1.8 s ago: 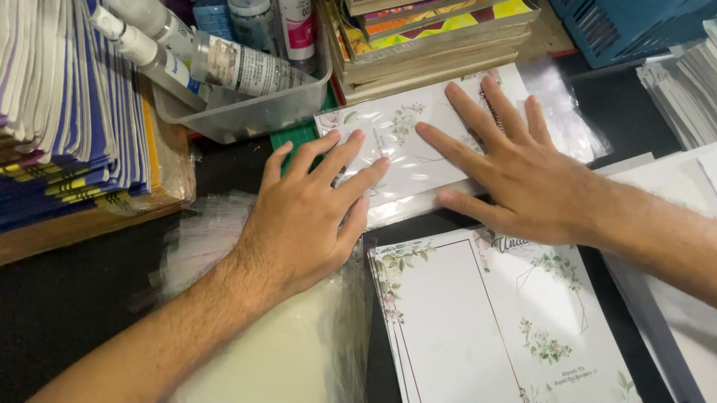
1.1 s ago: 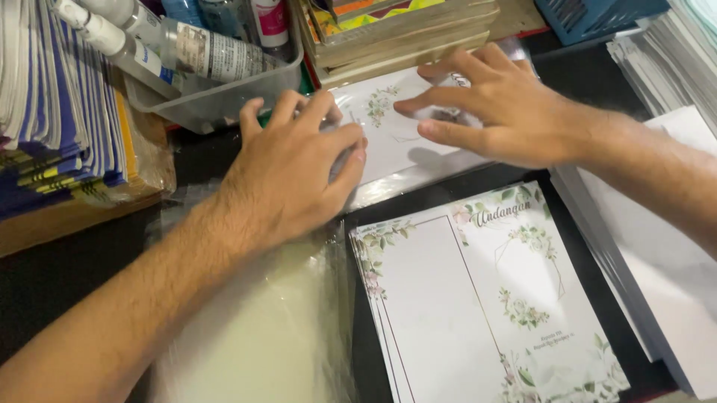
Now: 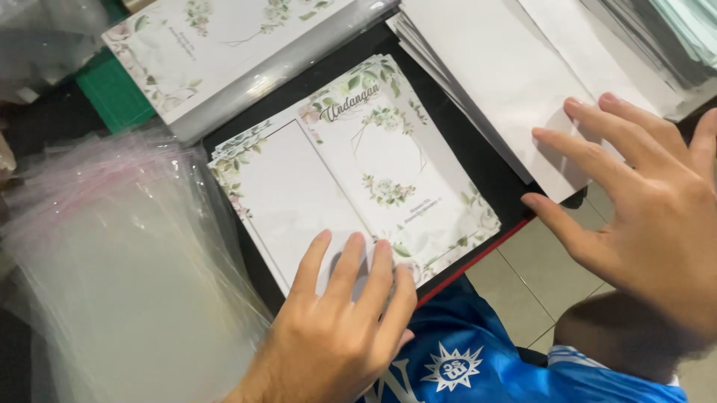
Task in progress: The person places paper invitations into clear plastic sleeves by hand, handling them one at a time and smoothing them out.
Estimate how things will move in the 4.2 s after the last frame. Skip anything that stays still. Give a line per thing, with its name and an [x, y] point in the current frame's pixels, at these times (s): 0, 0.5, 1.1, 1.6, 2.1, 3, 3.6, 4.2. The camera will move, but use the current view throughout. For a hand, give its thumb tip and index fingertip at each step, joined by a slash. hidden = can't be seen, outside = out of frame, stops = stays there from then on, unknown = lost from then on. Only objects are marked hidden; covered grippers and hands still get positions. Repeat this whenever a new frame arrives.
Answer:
floral invitation card: [350, 201] [330, 221] [109, 173] [245, 205] [301, 229] [354, 209] [353, 215] [360, 207]
white envelope: [538, 78] [541, 105] [570, 97] [367, 187] [346, 197] [376, 227] [379, 242] [389, 233]
left hand: [405, 320]/[403, 274] [379, 304]/[388, 299] [130, 279]/outside [234, 317]/[225, 289] [237, 387]/[215, 295] [279, 338]/[310, 299] [291, 359]/[313, 308] [295, 358]/[307, 308]
right hand: [528, 205]/[541, 135] [586, 200]/[572, 140] [617, 203]/[627, 116] [412, 281]/[406, 177] [381, 305]/[374, 207] [438, 308]/[417, 236] [435, 327]/[412, 317] [429, 343]/[403, 330]

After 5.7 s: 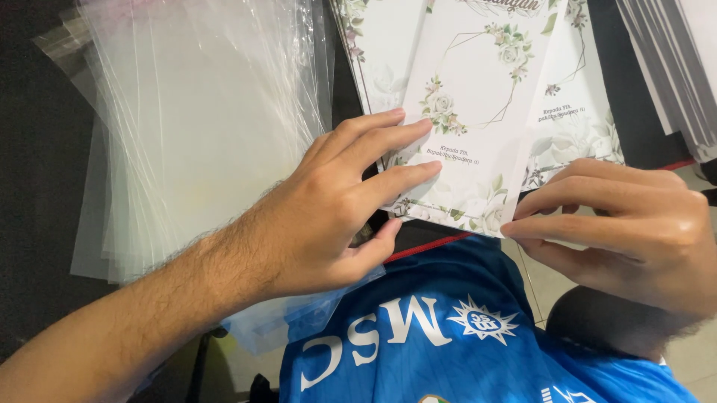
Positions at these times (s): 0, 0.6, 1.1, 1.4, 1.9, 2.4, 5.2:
floral invitation card: [473, 110] [471, 109] [469, 113] [472, 113] [477, 109] [494, 83] [602, 45]
white envelope: [536, 118] [534, 117] [534, 118] [536, 119] [540, 116] [587, 114] hidden
left hand: [397, 220]/[436, 169] [397, 220]/[435, 169] [400, 221]/[435, 183] [404, 223]/[433, 187] [420, 208]/[430, 186] [423, 188]/[441, 160] [296, 92]/[336, 99]
right hand: [519, 247]/[506, 232] [521, 252]/[506, 232] [521, 250]/[517, 236] [526, 249]/[524, 237] [527, 249]/[523, 236] [631, 204]/[557, 182] [641, 88]/[641, 49]

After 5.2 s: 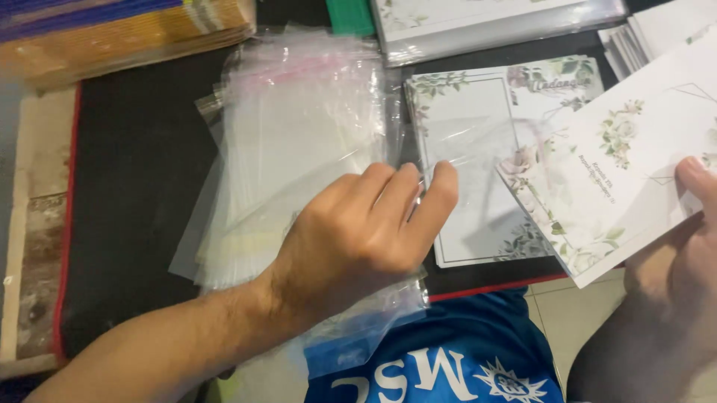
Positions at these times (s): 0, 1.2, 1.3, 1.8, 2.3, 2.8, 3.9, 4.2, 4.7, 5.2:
floral invitation card: [639, 151] [665, 155] [653, 160] [613, 164] [614, 162] [556, 179] [447, 231] [437, 234] [451, 194] [432, 210]
clear plastic sleeve: [392, 190] [453, 207] [452, 207] [454, 212] [416, 222] [402, 233] [462, 237] [449, 234] [461, 205] [452, 213]
left hand: [409, 163]/[439, 171] [497, 264]/[488, 254] [498, 263]/[487, 252] [517, 299]/[503, 244] [466, 184]/[492, 137] [448, 191]/[464, 156] [487, 204]/[502, 157] [490, 214]/[503, 164] [399, 202]/[414, 176] [408, 218]/[431, 183]
right hand: [675, 188]/[673, 158] [692, 166]/[699, 121] [679, 168]/[697, 122] [632, 179]/[660, 129] [633, 187]/[671, 124] [686, 175]/[673, 149] [547, 221]/[542, 174] [546, 208]/[529, 201] [558, 181]/[547, 182] [544, 188]/[541, 192]

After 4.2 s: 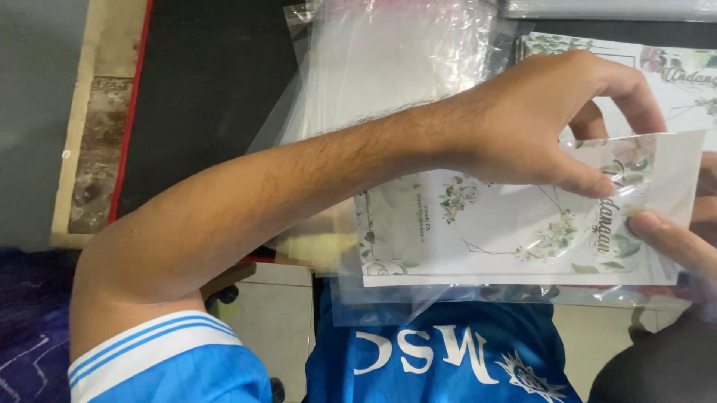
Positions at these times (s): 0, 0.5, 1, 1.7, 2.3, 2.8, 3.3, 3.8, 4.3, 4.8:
floral invitation card: [506, 215] [537, 176] [518, 187] [504, 196] [514, 177] [514, 197] [629, 129] outside outside outside
clear plastic sleeve: [521, 218] [545, 190] [542, 195] [552, 206] [557, 182] [548, 206] [659, 140] outside outside outside
left hand: [609, 202]/[653, 149] [506, 166]/[530, 142] [516, 185]/[554, 152] [521, 193]/[566, 154] [526, 178]/[567, 129] [532, 200]/[580, 158] [513, 101]/[551, 64] outside outside outside
right hand: [633, 215]/[607, 205] [654, 190]/[634, 189] [647, 192]/[638, 196] [697, 182]/[668, 196] outside [627, 268]/[701, 204] outside outside outside outside

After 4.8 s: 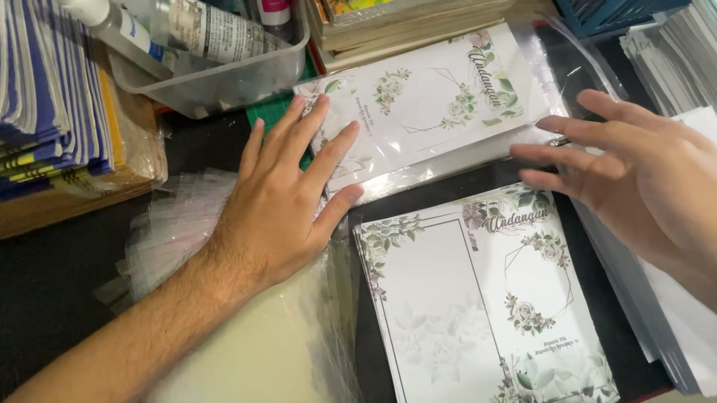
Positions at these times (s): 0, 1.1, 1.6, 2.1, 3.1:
floral invitation card: [414, 106] [403, 115] [405, 111] [403, 118] [403, 118]
clear plastic sleeve: [443, 106] [419, 118] [420, 114] [423, 125] [423, 125]
floral invitation card: [482, 308] [482, 308] [482, 308] [482, 308] [440, 268]
white envelope: [689, 297] [689, 297] [689, 297] [689, 297] [714, 246]
left hand: [357, 190]/[355, 126] [363, 188]/[358, 128] [347, 173]/[360, 127] [365, 141]/[343, 127] outside/[562, 399]
right hand: [570, 127]/[593, 97] [445, 124]/[452, 42] [447, 130]/[486, 32] [512, 127]/[547, 29] [680, 377]/outside

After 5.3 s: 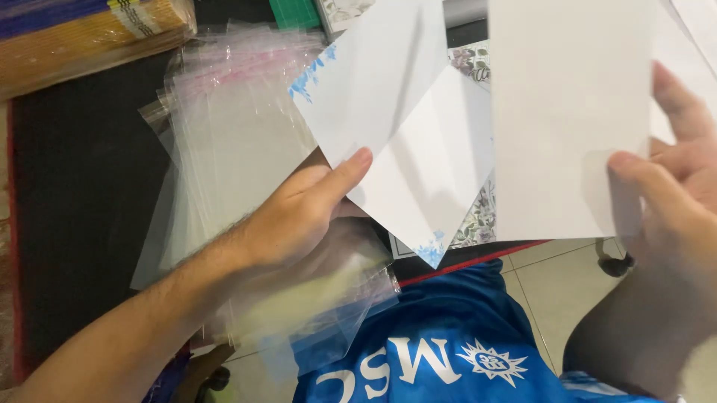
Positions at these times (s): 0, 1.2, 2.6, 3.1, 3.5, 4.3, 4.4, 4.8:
floral invitation card: [398, 129] [465, 139] [480, 139] [498, 144] [499, 145] [482, 149] [492, 144] [517, 123]
white envelope: [569, 112] [527, 145] [533, 167] hidden hidden [563, 130] [573, 121] hidden
left hand: [366, 156]/[416, 183] [383, 179]/[385, 93] [396, 183]/[414, 134] [408, 266]/[428, 156] [413, 271]/[429, 153] [406, 230]/[403, 123] [400, 225]/[397, 123] [257, 110]/[181, 73]
right hand: [618, 157]/[647, 62] [500, 196]/[548, 105] [527, 181]/[541, 100] [537, 150]/[537, 88] [531, 153]/[540, 91] [490, 183]/[503, 111] [503, 176]/[518, 113] [521, 173]/[534, 152]

